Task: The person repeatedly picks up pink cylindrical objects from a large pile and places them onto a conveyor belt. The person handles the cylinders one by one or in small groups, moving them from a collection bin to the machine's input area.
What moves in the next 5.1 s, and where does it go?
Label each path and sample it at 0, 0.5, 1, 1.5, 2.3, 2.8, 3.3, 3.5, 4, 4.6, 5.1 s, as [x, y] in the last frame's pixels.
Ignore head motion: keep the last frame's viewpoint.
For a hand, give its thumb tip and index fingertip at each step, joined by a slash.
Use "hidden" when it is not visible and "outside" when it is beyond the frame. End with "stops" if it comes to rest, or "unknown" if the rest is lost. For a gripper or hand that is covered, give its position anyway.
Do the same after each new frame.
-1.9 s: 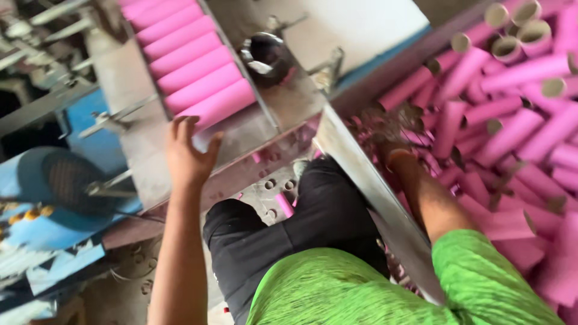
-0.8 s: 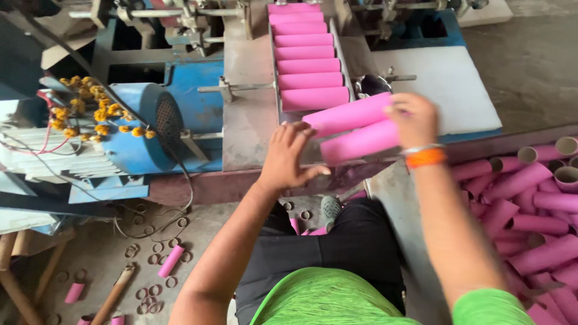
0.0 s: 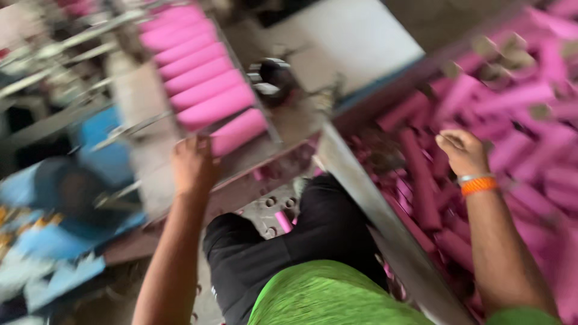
pair of pink cardboard tubes: [226, 119] [226, 89] stops
pair of pink cardboard tubes: hidden hidden hidden hidden [254, 112] [244, 116] [220, 90] stops
pair of pink cardboard tubes: hidden hidden hidden hidden hidden hidden hidden hidden hidden [289, 99] [243, 121]
left hand: [216, 158]/[207, 140] [233, 144]/[216, 131] [226, 142]/[215, 134] [222, 141]/[206, 129] [247, 153]/[228, 127] [248, 152]/[231, 126] [224, 148]/[207, 131] [224, 148]/[208, 132] [233, 143]/[216, 125] [243, 149]/[217, 124] [242, 155]/[226, 136]
right hand: [436, 137]/[439, 132] [447, 165]/[462, 149] [421, 139]/[422, 138] [440, 162]/[430, 154] [276, 88]/[276, 78] [425, 125]/[426, 121] [423, 198]/[422, 185] [409, 208]/[399, 196] [423, 196]/[412, 191] [314, 81]/[314, 63] [385, 92]/[389, 89]

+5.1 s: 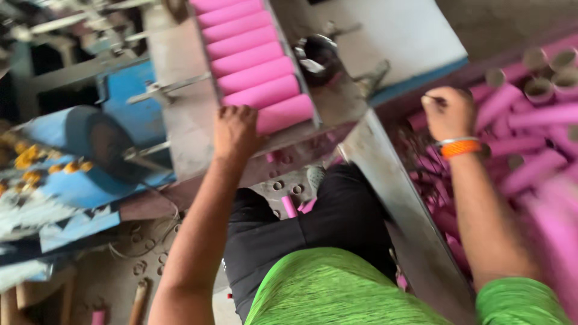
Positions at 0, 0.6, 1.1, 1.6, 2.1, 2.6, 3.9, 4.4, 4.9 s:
pair of pink cardboard tubes: [269, 104] [255, 76] stops
pair of pink cardboard tubes: hidden hidden hidden hidden hidden hidden [269, 105] [263, 57] [263, 57]
left hand: [265, 137]/[253, 115] [257, 122]/[247, 106] [265, 121]/[251, 106] [266, 123]/[254, 108] [266, 126]/[250, 112] [266, 122]/[249, 107] [272, 142]/[259, 110] [285, 126]/[269, 94] [283, 127]/[268, 109]
right hand: [424, 100]/[428, 98] [424, 204]/[435, 188] [404, 180]/[415, 176] [410, 171]/[410, 160] [401, 177]/[410, 172] [431, 215]/[433, 210] [373, 89]/[362, 85] [453, 175]/[460, 164] [455, 137]/[459, 124]

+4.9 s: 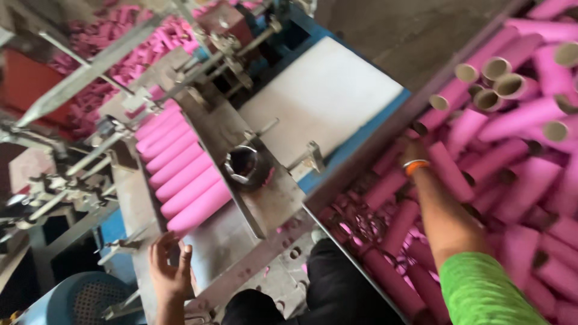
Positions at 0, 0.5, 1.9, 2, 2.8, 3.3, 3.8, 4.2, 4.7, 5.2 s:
pair of pink cardboard tubes: hidden hidden [199, 205] [191, 207] [176, 199] stops
pair of pink cardboard tubes: hidden hidden hidden hidden hidden hidden hidden [320, 167] [208, 183] [191, 208]
left hand: [191, 244]/[173, 233] [200, 246]/[180, 232] [190, 244]/[175, 226] [194, 245]/[167, 224] [196, 248]/[172, 238] [190, 250]/[166, 240] [183, 251]/[159, 239] [176, 248]/[155, 237] [173, 267]/[142, 244] [189, 245]/[171, 232]
right hand: [400, 149]/[397, 135] [416, 154]/[425, 138] [342, 176]/[345, 165] [410, 186]/[417, 177] [446, 200]/[468, 198] [425, 199]/[433, 187] [403, 186]/[403, 182] [318, 144]/[308, 127] [198, 162]/[184, 151] [312, 179]/[313, 173]

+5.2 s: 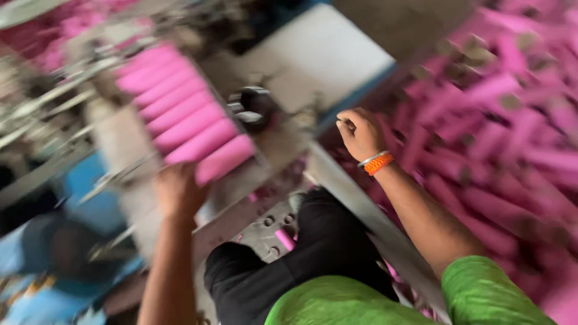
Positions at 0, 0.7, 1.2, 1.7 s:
pair of pink cardboard tubes: [213, 150] [215, 128] stops
left hand: [211, 183]/[195, 168] [206, 173]/[193, 167] [213, 173]/[198, 164] [211, 170]/[198, 163]
right hand: [341, 129]/[343, 123] [406, 156]/[412, 150] [417, 156]/[431, 147] [427, 177]/[429, 174]

